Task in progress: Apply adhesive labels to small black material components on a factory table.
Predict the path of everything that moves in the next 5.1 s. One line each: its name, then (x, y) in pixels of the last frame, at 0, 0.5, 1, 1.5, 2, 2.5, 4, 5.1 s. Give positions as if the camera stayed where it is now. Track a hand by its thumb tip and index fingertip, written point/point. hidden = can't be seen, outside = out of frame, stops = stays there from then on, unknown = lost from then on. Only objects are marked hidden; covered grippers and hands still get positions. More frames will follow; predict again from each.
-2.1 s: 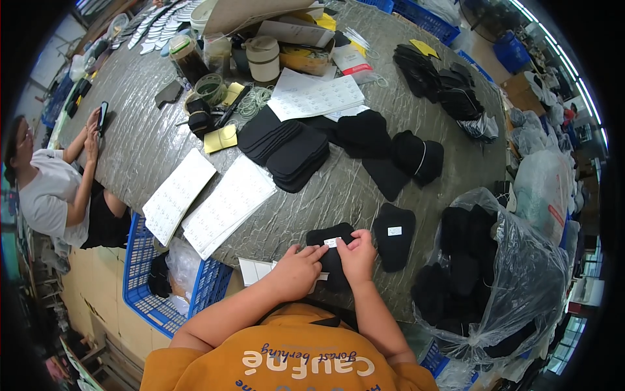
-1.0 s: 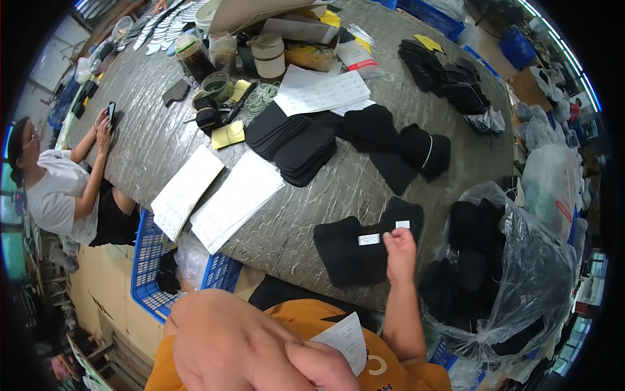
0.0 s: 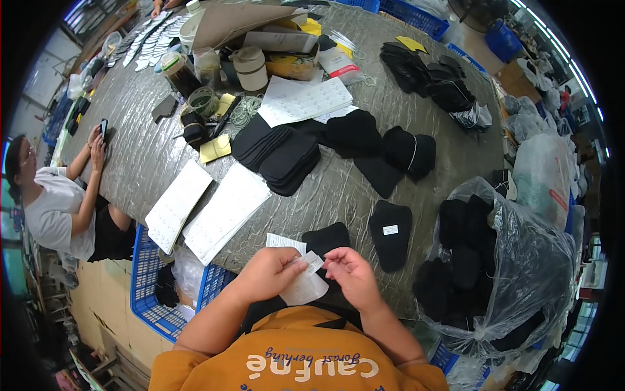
black fabric piece: (326, 241) (326, 241) (326, 241) (326, 241) (326, 241) (326, 241) (382, 246) (392, 237)
white label backing sheet: (301, 277) (283, 262) (274, 258) (273, 258) (273, 258) (274, 259) (274, 270) (281, 278)
small white label: (315, 261) (325, 265) (327, 253) (326, 251) (328, 249) (328, 249) (381, 234) (392, 231)
left hand: (303, 265)/(298, 270) (298, 281)/(289, 282) (314, 286)/(309, 281) (313, 285)/(310, 279) (316, 284)/(314, 277) (317, 283)/(314, 277) (303, 279)/(302, 274) (316, 282)/(306, 278)
right hand: (329, 265)/(326, 260) (331, 266)/(334, 266) (335, 251)/(336, 252) (334, 249)/(335, 250) (335, 249)/(343, 241) (334, 248)/(348, 242) (396, 232)/(400, 233) (342, 252)/(345, 254)

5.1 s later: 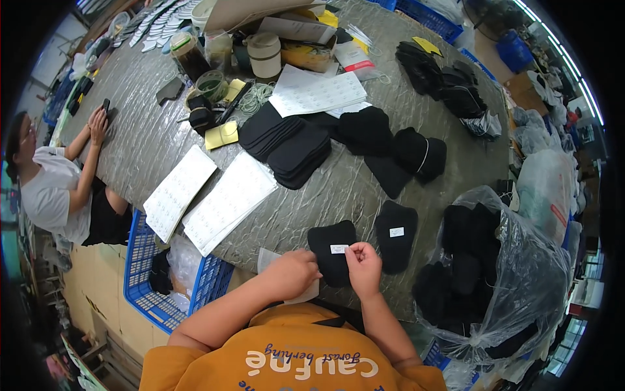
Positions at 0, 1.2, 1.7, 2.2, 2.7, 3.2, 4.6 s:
left hand: (317, 279)/(306, 275) (323, 278)/(316, 270) (323, 277)/(316, 269) (323, 277)/(315, 270) (324, 276)/(316, 270) (325, 276)/(319, 268) (324, 273)/(321, 267)
right hand: (345, 250)/(348, 252) (340, 241)/(349, 240) (339, 242)/(347, 239) (343, 243)/(345, 244) (340, 242)/(342, 244) (341, 240)/(350, 240) (352, 238)/(359, 240)

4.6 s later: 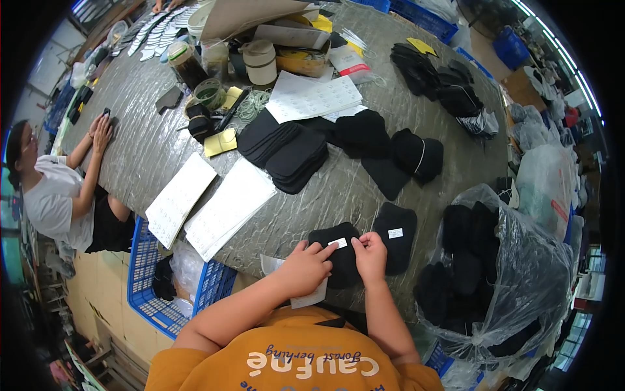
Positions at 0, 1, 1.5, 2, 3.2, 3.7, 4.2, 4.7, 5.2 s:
black fabric piece: (339, 255) (394, 241) (391, 240) (387, 243) (330, 255) (333, 247) stops
white label backing sheet: (291, 281) (311, 270) (309, 279) (323, 280) (293, 290) (311, 280) stops
small white label: (338, 243) (395, 236) (393, 234) (392, 238) (332, 244) stops
left hand: (324, 276)/(321, 270) (309, 249)/(301, 254) (315, 274)/(307, 272) (328, 275)/(319, 271) (301, 267)/(305, 260) (320, 248)/(318, 248) (321, 244)/(316, 250) (319, 244)/(309, 247) (324, 243)/(307, 238)
right hand: (352, 241)/(359, 242) (310, 275)/(317, 261) (388, 246)/(400, 240) (398, 246)/(402, 249) (342, 261)/(350, 252) (331, 267)/(331, 256) stops

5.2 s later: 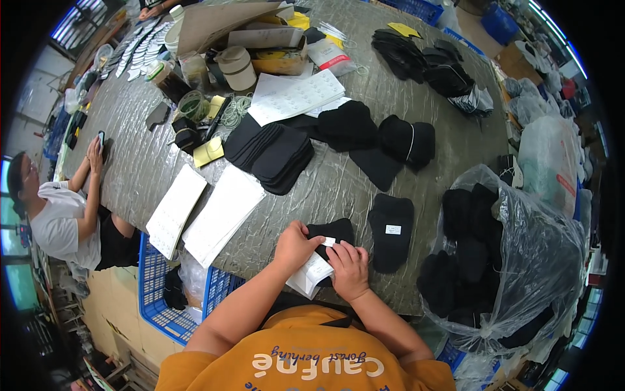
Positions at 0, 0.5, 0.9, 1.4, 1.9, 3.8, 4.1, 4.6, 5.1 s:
black fabric piece: (328, 244) (328, 244) (327, 250) (327, 250) (334, 253) (387, 228) (392, 225) stops
white label backing sheet: (310, 277) (309, 276) (305, 281) (307, 283) (305, 297) (302, 283) (303, 279) (317, 271) (313, 273)
small white label: (327, 241) (328, 241) (325, 240) (324, 241) (337, 243) (385, 230) (395, 221) stops
left hand: (320, 241)/(303, 237) (320, 240)/(302, 235) (317, 247)/(298, 233) (308, 246)/(301, 246) (312, 270)/(310, 255) (310, 259)/(308, 243) (306, 252)/(302, 239) (310, 263)/(310, 250) (308, 266)/(302, 265)
right hand: (330, 265)/(328, 251) (333, 263)/(334, 249) (337, 255)/(347, 242) (342, 246)/(350, 240) (352, 247)/(359, 237) (369, 252)/(393, 224) (377, 248)/(394, 225) (326, 270)/(334, 251) (321, 275)/(326, 267)

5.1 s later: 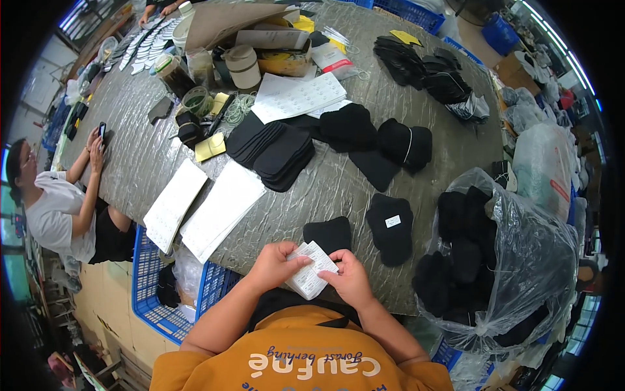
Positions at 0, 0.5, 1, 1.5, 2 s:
white label backing sheet: (311, 270) (302, 272) (309, 283) (308, 285) (251, 190)
small white label: hidden (315, 268) (337, 242) hidden hidden
left hand: (306, 263)/(300, 262) (297, 262)/(293, 264) (315, 279)/(308, 272) (310, 278)/(307, 270) (257, 192)/(253, 190)
right hand: (319, 272)/(324, 265) (323, 272)/(327, 271) (341, 244)/(343, 245) (347, 245)/(366, 226) (340, 280)/(354, 261)

